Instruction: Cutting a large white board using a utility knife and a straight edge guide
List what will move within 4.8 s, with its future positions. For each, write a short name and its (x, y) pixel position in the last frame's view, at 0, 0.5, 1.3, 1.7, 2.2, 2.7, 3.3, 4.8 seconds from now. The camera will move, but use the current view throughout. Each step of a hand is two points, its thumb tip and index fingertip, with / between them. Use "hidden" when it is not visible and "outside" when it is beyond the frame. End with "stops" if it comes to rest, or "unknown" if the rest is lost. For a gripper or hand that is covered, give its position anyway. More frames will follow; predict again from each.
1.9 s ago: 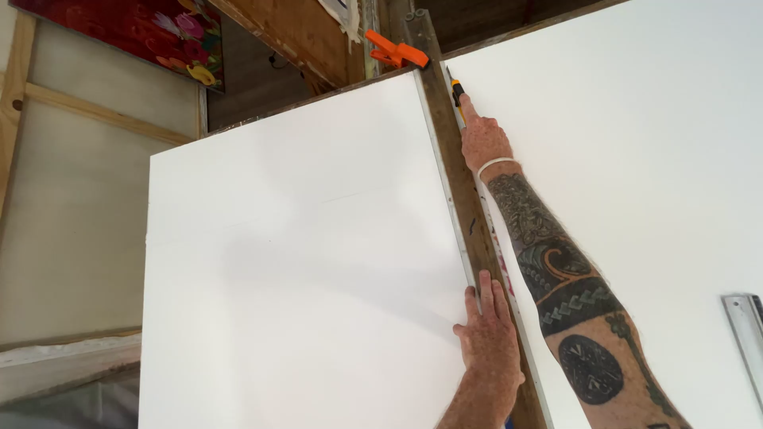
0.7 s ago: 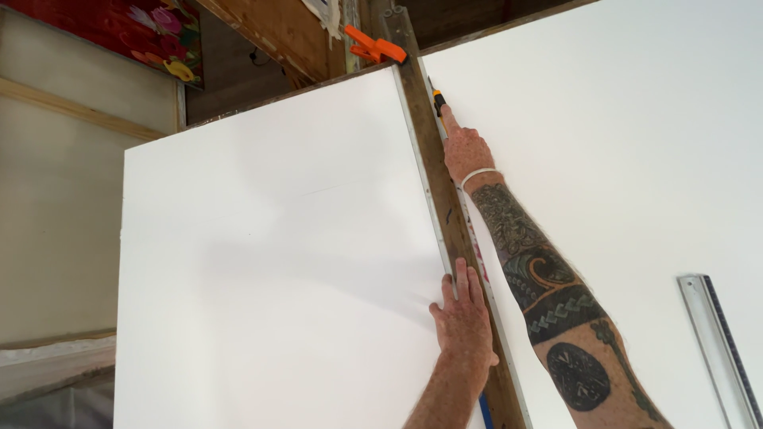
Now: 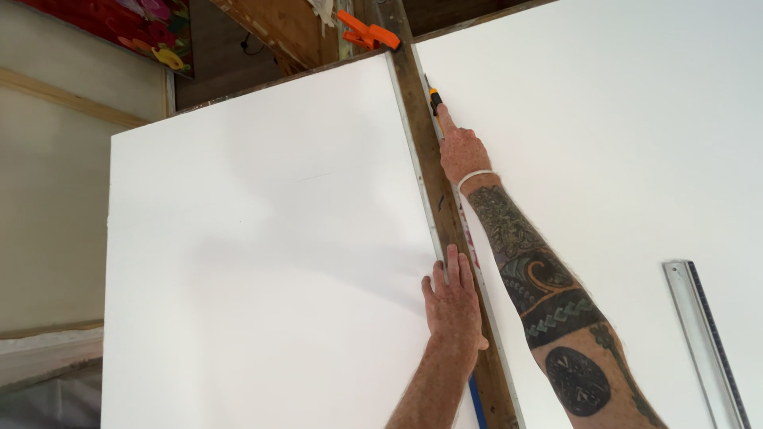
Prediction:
yellow and black utility knife: (438, 107) (438, 117) (437, 128) (438, 136) (439, 144) (453, 156) (451, 162) (450, 164)
left hand: (483, 351)/(461, 255) (481, 344)/(460, 255) (472, 337)/(451, 250) (463, 335)/(446, 250) (462, 335)/(446, 249) (481, 329)/(461, 243) (473, 332)/(455, 245) (472, 336)/(453, 249)
right hand: (444, 141)/(442, 105) (446, 153)/(442, 118) (445, 164)/(441, 128) (445, 171)/(442, 136) (444, 182)/(442, 146) (464, 195)/(458, 157) (453, 198)/(454, 154) (453, 192)/(448, 151)

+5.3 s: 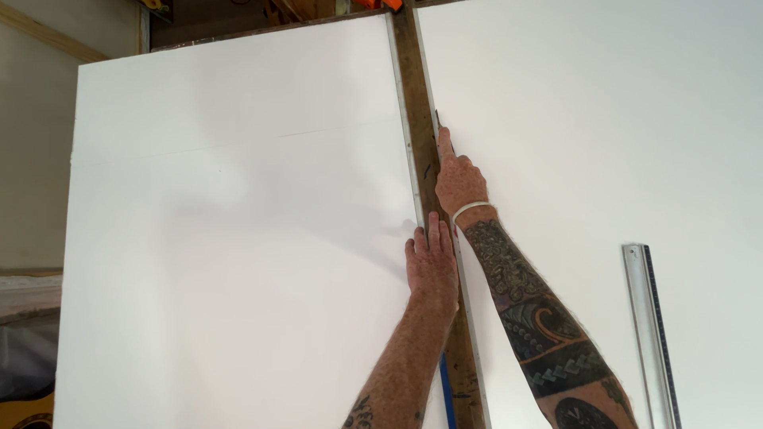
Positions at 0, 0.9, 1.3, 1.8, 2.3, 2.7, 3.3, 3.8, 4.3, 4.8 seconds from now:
yellow and black utility knife: (447, 144) (450, 152) (456, 160) (456, 170) (462, 186) (464, 189) (468, 213) (470, 229) (474, 247) (476, 266)
right hand: (447, 173)/(446, 130) (449, 183)/(451, 140) (454, 191)/(455, 147) (453, 204)/(454, 156) (455, 222)/(459, 174) (462, 226)/(461, 176) (470, 257)/(466, 201) (470, 274)/(469, 216) (470, 291)/(471, 233) (474, 302)/(474, 253)

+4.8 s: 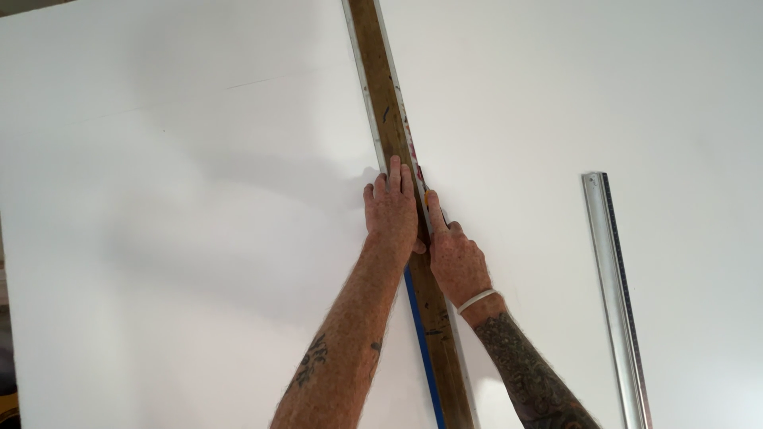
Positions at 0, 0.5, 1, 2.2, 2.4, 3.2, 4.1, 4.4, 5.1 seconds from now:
yellow and black utility knife: (435, 205) (440, 217) (444, 232) (456, 278) (458, 288) (463, 314) (471, 334) (468, 336) (471, 362)
left hand: (416, 256)/(404, 169) (415, 257)/(403, 169) (418, 255)/(404, 169) (422, 255)/(402, 168) (421, 255)/(403, 168) (420, 256)/(403, 169) outside/(447, 344) outside/(443, 344) outside/(443, 345)
right hand: (436, 240)/(432, 192) (440, 252)/(435, 205) (445, 267)/(439, 221) (461, 311)/(451, 270) (461, 322)/(454, 279) (470, 352)/(460, 307) (470, 373)/(465, 316) (468, 375)/(463, 318) (473, 401)/(469, 345)

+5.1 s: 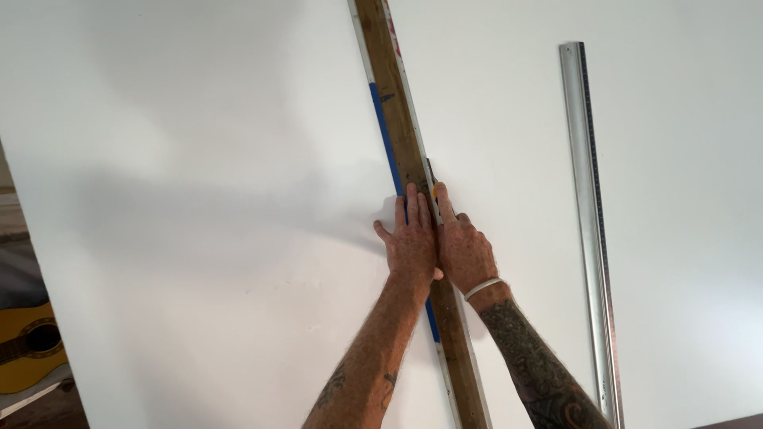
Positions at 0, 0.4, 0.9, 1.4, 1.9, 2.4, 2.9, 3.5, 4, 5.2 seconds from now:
yellow and black utility knife: (442, 198) (444, 206) (447, 221) (452, 230) (457, 243) (457, 244) (461, 257) (465, 274) (464, 279) (474, 310)
left hand: (437, 276)/(421, 198) (436, 276)/(421, 199) (436, 278)/(421, 200) (436, 283)/(422, 203) (437, 288)/(424, 206) (438, 288)/(423, 206) (428, 277)/(429, 214) (420, 275)/(428, 217) (425, 282)/(427, 216) (439, 285)/(424, 209)
right hand: (444, 231)/(440, 184) (448, 241)/(443, 194) (451, 254)/(446, 209) (440, 278)/(450, 216) (453, 284)/(454, 226) (457, 281)/(455, 229) (462, 290)/(458, 243) (465, 304)/(460, 261) (467, 310)/(462, 265) (476, 340)/(468, 298)

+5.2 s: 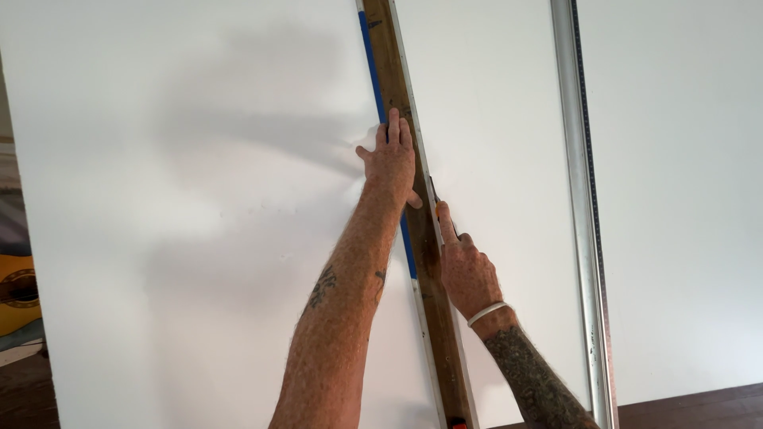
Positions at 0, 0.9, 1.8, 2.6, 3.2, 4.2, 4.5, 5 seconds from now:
yellow and black utility knife: (447, 217) (450, 236) (451, 253) (447, 261) (450, 267) (457, 300) (460, 309) (465, 329)
left hand: (416, 208)/(404, 125) (417, 210)/(402, 126) (416, 210)/(413, 149) (420, 293)/(422, 218) (421, 294)/(421, 218) (430, 305)/(422, 219) stops
right hand: (448, 252)/(441, 203) (453, 271)/(444, 224) (451, 290)/(446, 241) (449, 300)/(443, 246) (452, 302)/(445, 253) (460, 336)/(452, 286) (463, 346)/(456, 296) (468, 366)/(460, 316)

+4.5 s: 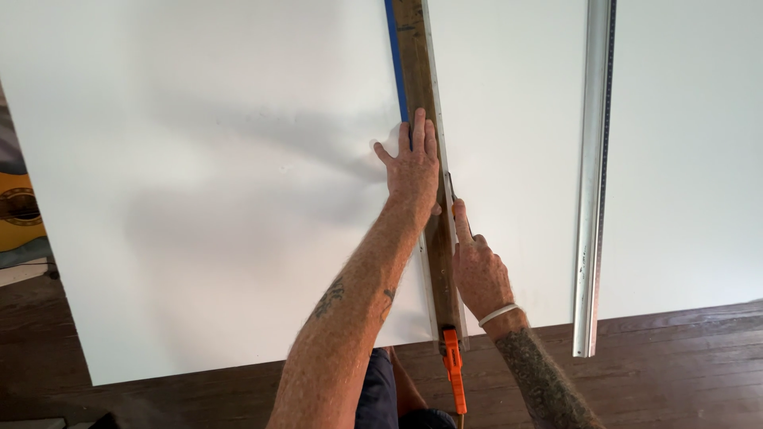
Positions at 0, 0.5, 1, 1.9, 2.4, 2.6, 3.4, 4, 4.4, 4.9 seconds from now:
yellow and black utility knife: (463, 216) (466, 236) (470, 255) (475, 281) (475, 297) (476, 303) (478, 328) (481, 347) (483, 357) (485, 366)
right hand: (462, 250)/(459, 202) (465, 270)/(461, 223) (468, 288)/(466, 241) (470, 314)/(472, 271) (481, 334)/(472, 289) (478, 339)/(473, 294) (485, 369)/(476, 320) (496, 389)/(480, 338) (499, 401)/(482, 349) (501, 408)/(483, 357)

